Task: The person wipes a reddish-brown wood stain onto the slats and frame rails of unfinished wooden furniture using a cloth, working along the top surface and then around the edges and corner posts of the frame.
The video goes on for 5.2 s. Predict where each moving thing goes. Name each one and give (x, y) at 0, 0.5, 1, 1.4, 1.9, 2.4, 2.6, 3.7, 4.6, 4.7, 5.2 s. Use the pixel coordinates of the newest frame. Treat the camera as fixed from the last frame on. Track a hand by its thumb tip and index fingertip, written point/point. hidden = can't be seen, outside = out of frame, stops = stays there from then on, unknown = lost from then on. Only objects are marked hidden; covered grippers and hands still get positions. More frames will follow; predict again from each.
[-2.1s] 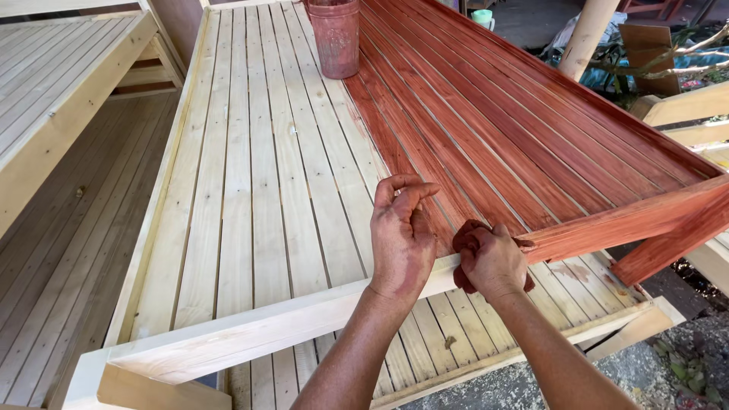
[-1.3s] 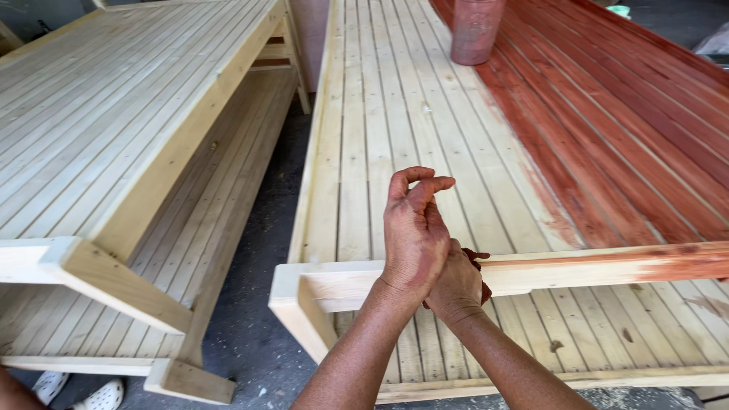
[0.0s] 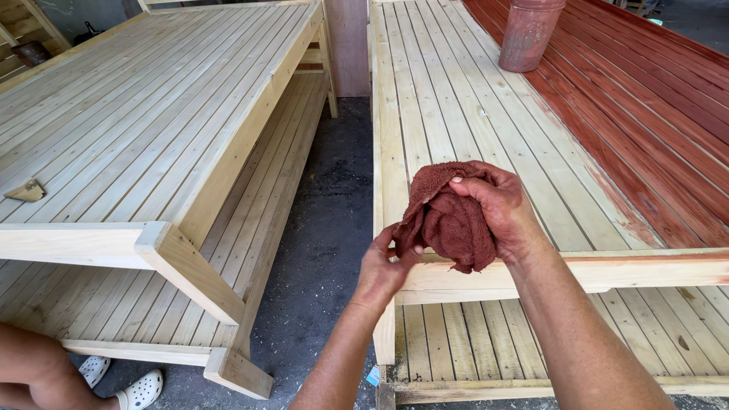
reddish-brown stained cloth: (449, 219) (402, 238) (416, 266) (407, 251) (410, 270) (422, 264) (428, 261) (410, 249) (416, 257) (412, 256) (406, 213)
left hand: (423, 250)/(406, 228) (370, 241)/(373, 228) (395, 243)/(385, 247) (381, 222)/(380, 235) (378, 257)/(364, 260) (368, 229)/(340, 226) (419, 268)/(373, 244) (386, 222)/(380, 225) (403, 254)/(394, 238) (397, 241)/(393, 234) (375, 195)/(376, 194)
right hand: (458, 183)/(449, 174) (437, 251)/(417, 233) (431, 260)/(418, 252) (422, 244)/(416, 232) (438, 282)/(428, 270) (444, 248)/(437, 242) (442, 248)/(444, 237) (413, 229)/(417, 215) (420, 237)/(425, 228) (418, 231)/(425, 225) (426, 174)/(418, 178)

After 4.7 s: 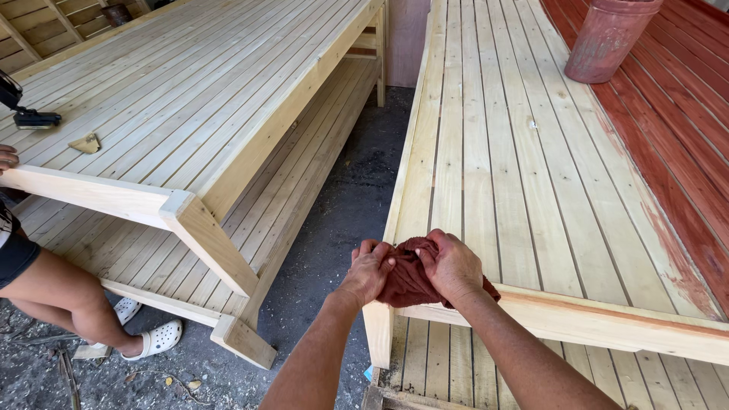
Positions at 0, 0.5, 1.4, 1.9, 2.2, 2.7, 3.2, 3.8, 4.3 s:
reddish-brown stained cloth: (409, 276) (405, 231) (412, 273) (544, 296) (586, 299) (564, 310) (419, 278) (513, 299) (656, 310)
left hand: (395, 257)/(394, 248) (374, 205)/(378, 204) (417, 301)/(415, 261) (550, 340)/(563, 319) (668, 342)/(657, 312) (566, 324)/(565, 296) (418, 289)/(424, 260) (507, 312)/(512, 288) outside
right hand: (420, 250)/(429, 244) (432, 193)/(424, 195) (520, 227)/(499, 234) (617, 242)/(588, 246) (710, 249)/(670, 253) (653, 241)/(619, 246) (537, 238)/(510, 245) (592, 229)/(563, 235) outside

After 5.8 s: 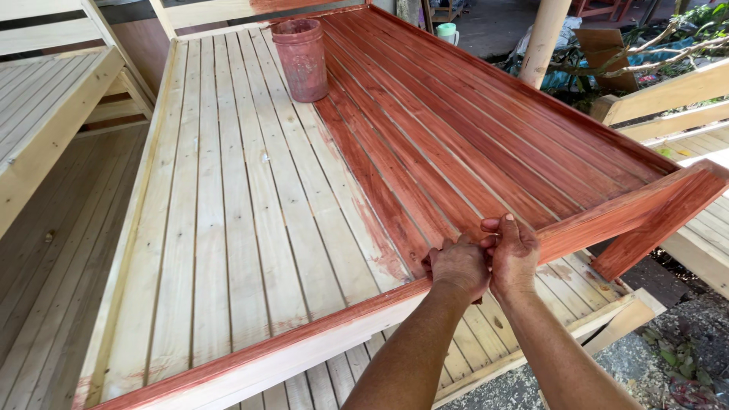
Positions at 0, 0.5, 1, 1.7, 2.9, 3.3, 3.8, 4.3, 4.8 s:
reddish-brown stained cloth: (439, 264) (381, 303) (241, 353) (150, 381) (462, 249) (511, 234) (548, 223) (624, 187) (655, 170)
left hand: (487, 266)/(482, 258) (385, 307)/(377, 292) (241, 357)/(239, 337) (159, 382)/(155, 355) (515, 258)/(510, 239) (578, 246)/(557, 218) (614, 244)/(599, 207) (677, 195)/(671, 183) outside/(720, 145)
right hand: (510, 215)/(490, 225) (410, 238)/(392, 249) (296, 270)/(285, 281) (294, 278)/(282, 290) (530, 189)/(512, 200) (579, 177)/(557, 187) (632, 168)/(608, 176) outside outside

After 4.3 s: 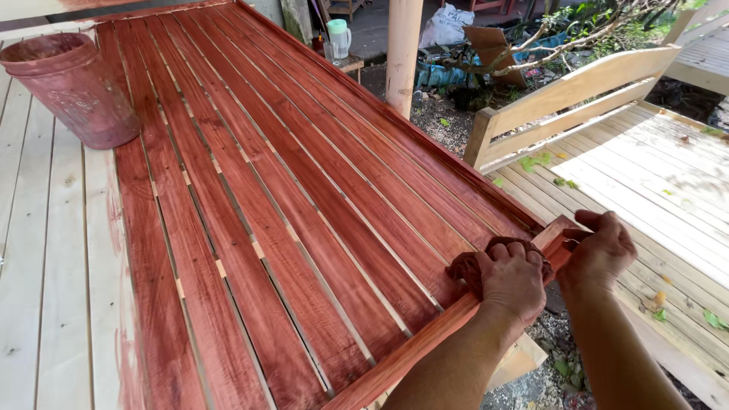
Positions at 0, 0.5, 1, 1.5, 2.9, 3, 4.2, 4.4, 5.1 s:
reddish-brown stained cloth: (478, 263) (511, 237) (479, 260) (364, 343) outside outside outside outside outside
left hand: (532, 277)/(527, 257) (585, 227)/(573, 206) (546, 270)/(537, 244) (414, 376)/(419, 348) outside outside outside outside outside
right hand: (616, 211)/(591, 215) (639, 215)/(617, 217) (575, 218)/(554, 222) (461, 298)/(437, 308) outside outside outside outside outside

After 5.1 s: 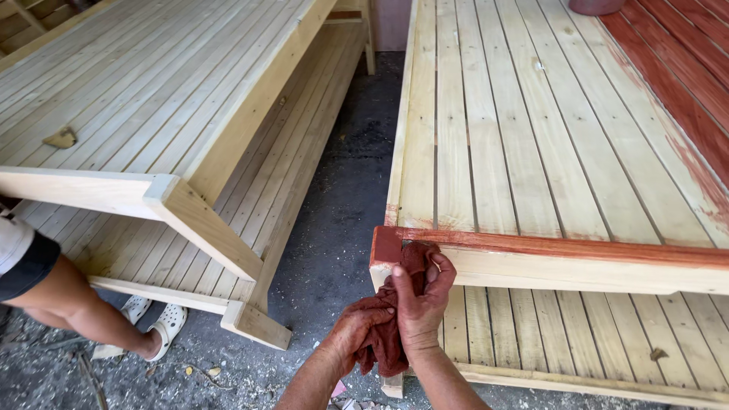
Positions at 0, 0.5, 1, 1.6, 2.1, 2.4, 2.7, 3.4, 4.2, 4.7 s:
reddish-brown stained cloth: (390, 319) (395, 326) (410, 325) (420, 343) (417, 348) (408, 331) (409, 346) (399, 326) (400, 339) (395, 337)
left hand: (390, 309)/(397, 310) (396, 313)/(413, 317) (412, 333)/(416, 328) (429, 322)/(434, 314) (426, 340)/(422, 337) (421, 318)/(427, 305) (412, 343)/(410, 340) (404, 324)/(402, 324) (402, 345)/(396, 335) (398, 339)/(395, 337)
right hand: (408, 265)/(429, 250) (418, 262)/(417, 248) (426, 274)/(429, 262) (422, 258)/(421, 248) (420, 275)/(420, 267) (417, 247)/(421, 246) (422, 277)/(423, 276) (418, 262)/(419, 262) (418, 273)/(418, 270) (415, 282)/(420, 281)

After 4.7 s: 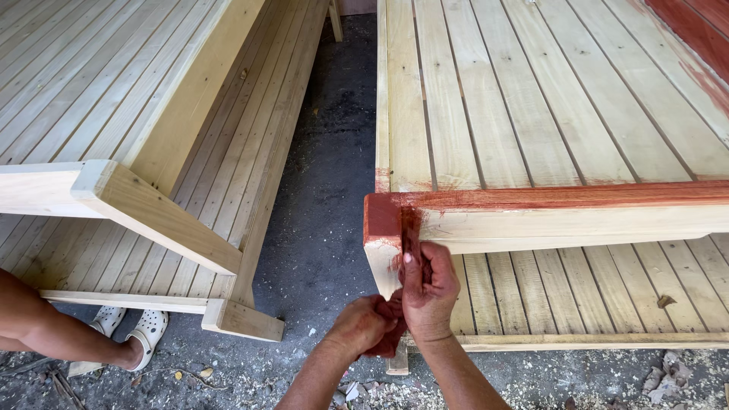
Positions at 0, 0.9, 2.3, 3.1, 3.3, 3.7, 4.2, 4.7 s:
reddish-brown stained cloth: (394, 317) (398, 310) (394, 311) (401, 336) (406, 342) (403, 335) (403, 332) (404, 341)
left hand: (397, 317)/(393, 315) (395, 310)/(388, 306) (394, 324)/(393, 326) (405, 336)/(400, 335) (414, 339)/(413, 352) (410, 339)/(397, 342) (414, 338)/(405, 347) (404, 334)/(401, 333)
right hand: (411, 252)/(417, 250) (415, 260)/(416, 253) (404, 287)/(412, 263) (407, 266)/(398, 259) (409, 275)/(403, 264) (408, 278)/(406, 265) (410, 279)/(408, 264) (410, 288)/(407, 280)

